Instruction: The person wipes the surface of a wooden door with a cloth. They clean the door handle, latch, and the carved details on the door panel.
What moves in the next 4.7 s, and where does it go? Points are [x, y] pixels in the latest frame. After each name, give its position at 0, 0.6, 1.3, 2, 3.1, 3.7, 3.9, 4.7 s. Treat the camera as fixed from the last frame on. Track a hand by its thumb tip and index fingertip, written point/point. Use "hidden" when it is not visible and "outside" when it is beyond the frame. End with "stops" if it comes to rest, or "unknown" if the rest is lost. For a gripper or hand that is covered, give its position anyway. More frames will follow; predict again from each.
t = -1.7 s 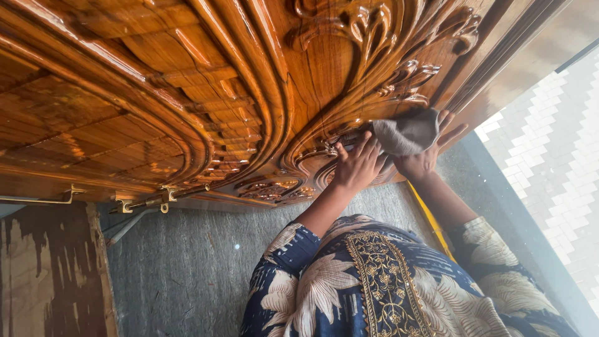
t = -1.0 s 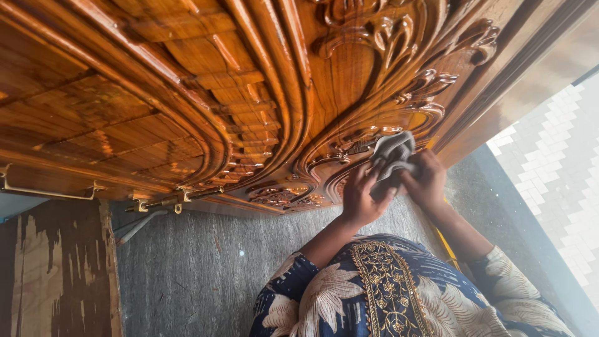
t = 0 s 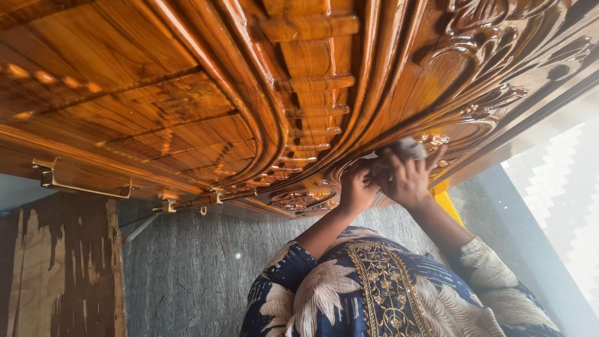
grey cleaning cloth: [398, 157] [413, 152] [372, 164] [358, 173] [358, 175] [345, 166] [358, 167] [335, 161]
left hand: [376, 178]/[378, 169] [400, 173]/[400, 164] [348, 181]/[345, 173] [392, 198]/[379, 169] [380, 206]/[375, 182] [331, 187]/[313, 167] [344, 176]/[332, 168] [369, 230]/[337, 189]
right hand: [376, 168]/[388, 151] [404, 150]/[420, 139] [366, 172]/[380, 152] [376, 190]/[374, 165] [373, 197]/[369, 169] [339, 185]/[323, 166] [356, 176]/[354, 152] [338, 175]/[342, 146]

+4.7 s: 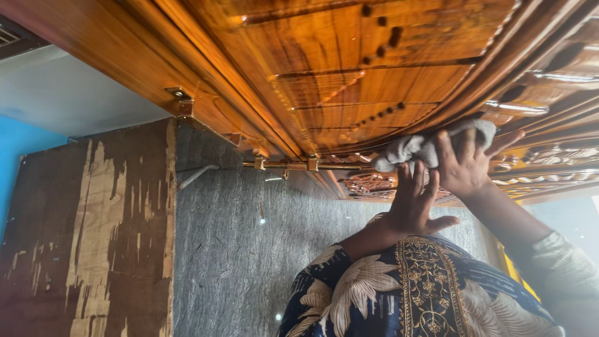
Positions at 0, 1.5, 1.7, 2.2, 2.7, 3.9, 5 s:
grey cleaning cloth: [426, 146] [390, 124] [337, 145] [345, 147] [383, 130] [390, 138] [483, 150]
left hand: [454, 221]/[430, 174] [346, 146]/[342, 148] [305, 156]/[299, 152] [331, 172]/[320, 160] [396, 174]/[379, 136] [418, 167]/[406, 128] [498, 189]/[495, 150]
right hand: [421, 162]/[434, 132] [378, 144]/[394, 112] [342, 166]/[327, 139] [344, 165]/[339, 130] [407, 154]/[407, 122] [415, 165]/[413, 135] [496, 159]/[511, 154]

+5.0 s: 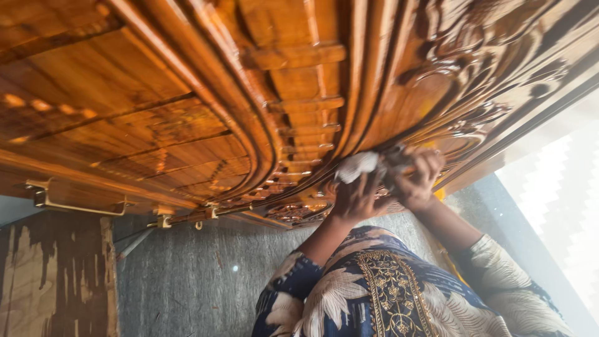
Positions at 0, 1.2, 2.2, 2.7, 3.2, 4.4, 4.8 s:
grey cleaning cloth: [370, 166] [402, 137] [385, 136] [388, 133] [363, 149] [418, 153] [432, 130]
left hand: [396, 198]/[381, 164] [417, 184]/[405, 143] [400, 189]/[385, 145] [406, 183]/[391, 138] [395, 184]/[371, 144] [432, 187]/[420, 158] [440, 169]/[425, 137]
right hand: [381, 172]/[386, 168] [414, 139]/[428, 110] [405, 135]/[398, 124] [402, 140]/[404, 125] [378, 158]/[381, 143] [413, 158]/[429, 133] [426, 129]/[469, 116]

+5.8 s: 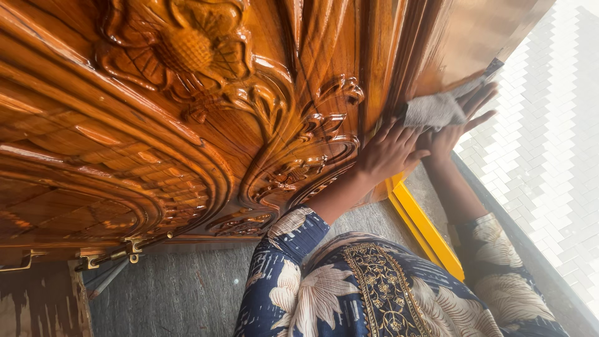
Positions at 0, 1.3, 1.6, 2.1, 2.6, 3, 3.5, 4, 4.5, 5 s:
grey cleaning cloth: [438, 109] [366, 172] [376, 161] [373, 168] [367, 180] [301, 206] [359, 184] [283, 215] [344, 185] [295, 211]
left hand: [426, 155]/[420, 122] [373, 195]/[367, 172] [381, 186]/[371, 173] [380, 200]/[367, 177] [380, 210]/[368, 189] [304, 209]/[303, 209] [366, 194]/[355, 199] [293, 214]/[296, 214] [339, 196]/[335, 198] [300, 214]/[298, 212]
right hand: [431, 105]/[443, 92] [374, 178]/[380, 153] [375, 168]/[391, 138] [368, 167]/[376, 145] [360, 181]/[365, 156] [321, 215]/[309, 202] [370, 181]/[366, 172] [306, 222]/[295, 213] [364, 183]/[365, 175] [311, 212]/[303, 209]

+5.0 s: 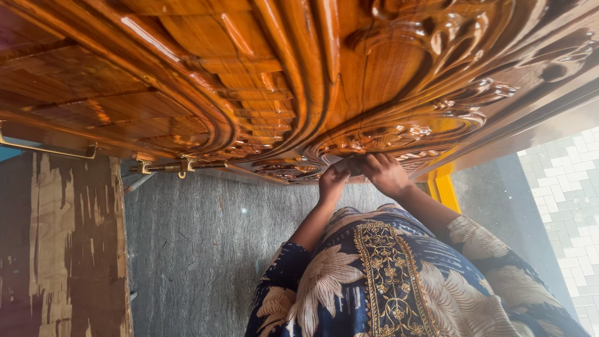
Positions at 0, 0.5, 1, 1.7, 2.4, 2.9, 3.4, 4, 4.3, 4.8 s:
grey cleaning cloth: [348, 166] [374, 159] [377, 155] [358, 154] [335, 148] [311, 139] [294, 144] [262, 166] [251, 163] [247, 162]
left hand: [349, 171]/[347, 170] [377, 165]/[372, 165] [380, 171]/[375, 168] [355, 164]/[353, 163] [323, 163]/[322, 163] [303, 160]/[301, 156] [297, 176]/[296, 172] [272, 191]/[271, 188] [250, 183]/[246, 179] [233, 178]/[232, 168]
right hand: [369, 168]/[362, 164] [393, 165]/[397, 157] [396, 156]/[398, 151] [372, 163]/[362, 151] [349, 158]/[339, 150] [319, 166]/[313, 145] [306, 154]/[287, 135] [272, 168]/[255, 153] [271, 169]/[259, 158] [261, 165]/[253, 160]

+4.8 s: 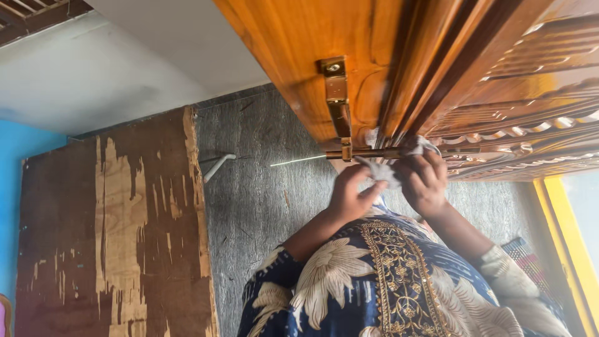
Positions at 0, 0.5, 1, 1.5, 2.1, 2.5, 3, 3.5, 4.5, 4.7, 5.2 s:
grey cleaning cloth: [393, 167] [354, 158] [375, 145] [377, 132] [378, 135] [377, 124] [344, 150] [410, 149] [399, 154] [399, 170] [414, 171]
left hand: [384, 184]/[380, 173] [334, 163]/[328, 163] [345, 153]/[340, 152] [378, 141]/[372, 141] [373, 129]/[368, 128] [368, 129]/[363, 128] [338, 163]/[332, 159] [401, 167]/[403, 162] [391, 177]/[383, 161] [395, 182]/[395, 170] [418, 170]/[419, 165]
right hand: [400, 169]/[399, 164] [386, 170]/[377, 157] [409, 137]/[410, 135] [389, 127]/[390, 128] [392, 121]/[391, 124] [386, 122]/[391, 123] [351, 174]/[340, 163] [417, 172]/[409, 162] [402, 195]/[392, 188] [410, 192]/[396, 186] [440, 183]/[425, 176]

